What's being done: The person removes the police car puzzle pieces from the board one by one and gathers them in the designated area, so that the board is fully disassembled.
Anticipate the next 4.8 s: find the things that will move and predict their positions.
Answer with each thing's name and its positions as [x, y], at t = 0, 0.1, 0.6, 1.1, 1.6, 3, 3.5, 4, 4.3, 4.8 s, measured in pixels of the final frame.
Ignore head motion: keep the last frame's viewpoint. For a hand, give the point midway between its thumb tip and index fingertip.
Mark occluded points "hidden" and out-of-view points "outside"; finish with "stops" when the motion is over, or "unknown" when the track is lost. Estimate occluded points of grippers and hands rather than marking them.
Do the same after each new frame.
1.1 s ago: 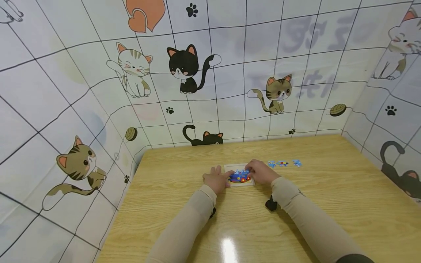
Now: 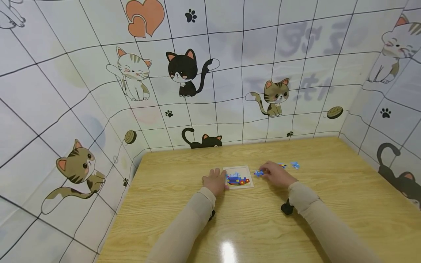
blue puzzle piece with car windshield: [259, 173] [262, 173] [282, 171] [296, 172] [299, 174] stops
right hand: [263, 173] [267, 173] [287, 171] [300, 172] [304, 173] [270, 168] [244, 174] stops

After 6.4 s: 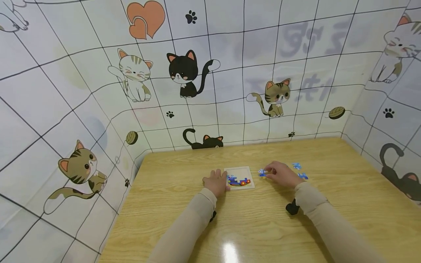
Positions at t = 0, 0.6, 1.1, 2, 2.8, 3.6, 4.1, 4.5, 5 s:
blue and white puzzle piece with car windows: [262, 173] [278, 171] [286, 172] [287, 176] hidden [287, 176] stops
right hand: [267, 174] [283, 172] [292, 172] [292, 176] [275, 172] [236, 177] stops

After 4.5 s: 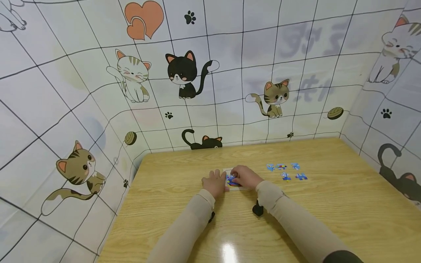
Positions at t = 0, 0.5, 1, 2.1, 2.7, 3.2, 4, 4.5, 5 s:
blue puzzle piece with car rear: [230, 178] [230, 178] [235, 176] [260, 176] [271, 175] [273, 177] stops
right hand: [234, 178] [234, 177] [238, 176] [264, 176] [274, 177] [277, 179] [257, 182] [251, 183] [250, 185]

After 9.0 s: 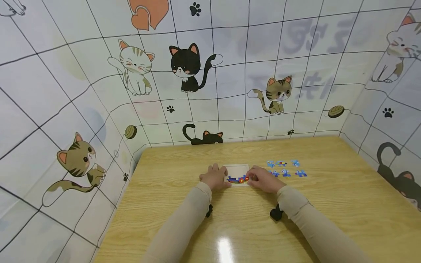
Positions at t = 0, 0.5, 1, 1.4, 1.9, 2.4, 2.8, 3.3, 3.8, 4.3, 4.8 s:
puzzle piece with red car front: [245, 179] [246, 178] [253, 175] [266, 172] [280, 174] [299, 177] [307, 182] stops
right hand: [249, 181] [250, 181] [257, 177] [270, 175] [285, 175] [303, 179] [310, 184] [312, 185] [290, 174] [250, 177] [241, 180]

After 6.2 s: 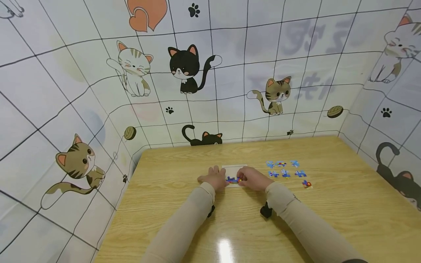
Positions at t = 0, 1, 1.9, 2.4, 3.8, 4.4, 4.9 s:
puzzle piece with blue and red car body: [236, 180] [239, 179] [263, 180] [274, 179] [290, 185] hidden hidden
right hand: [241, 182] [243, 180] [268, 181] [279, 180] [296, 181] [273, 180] [255, 177]

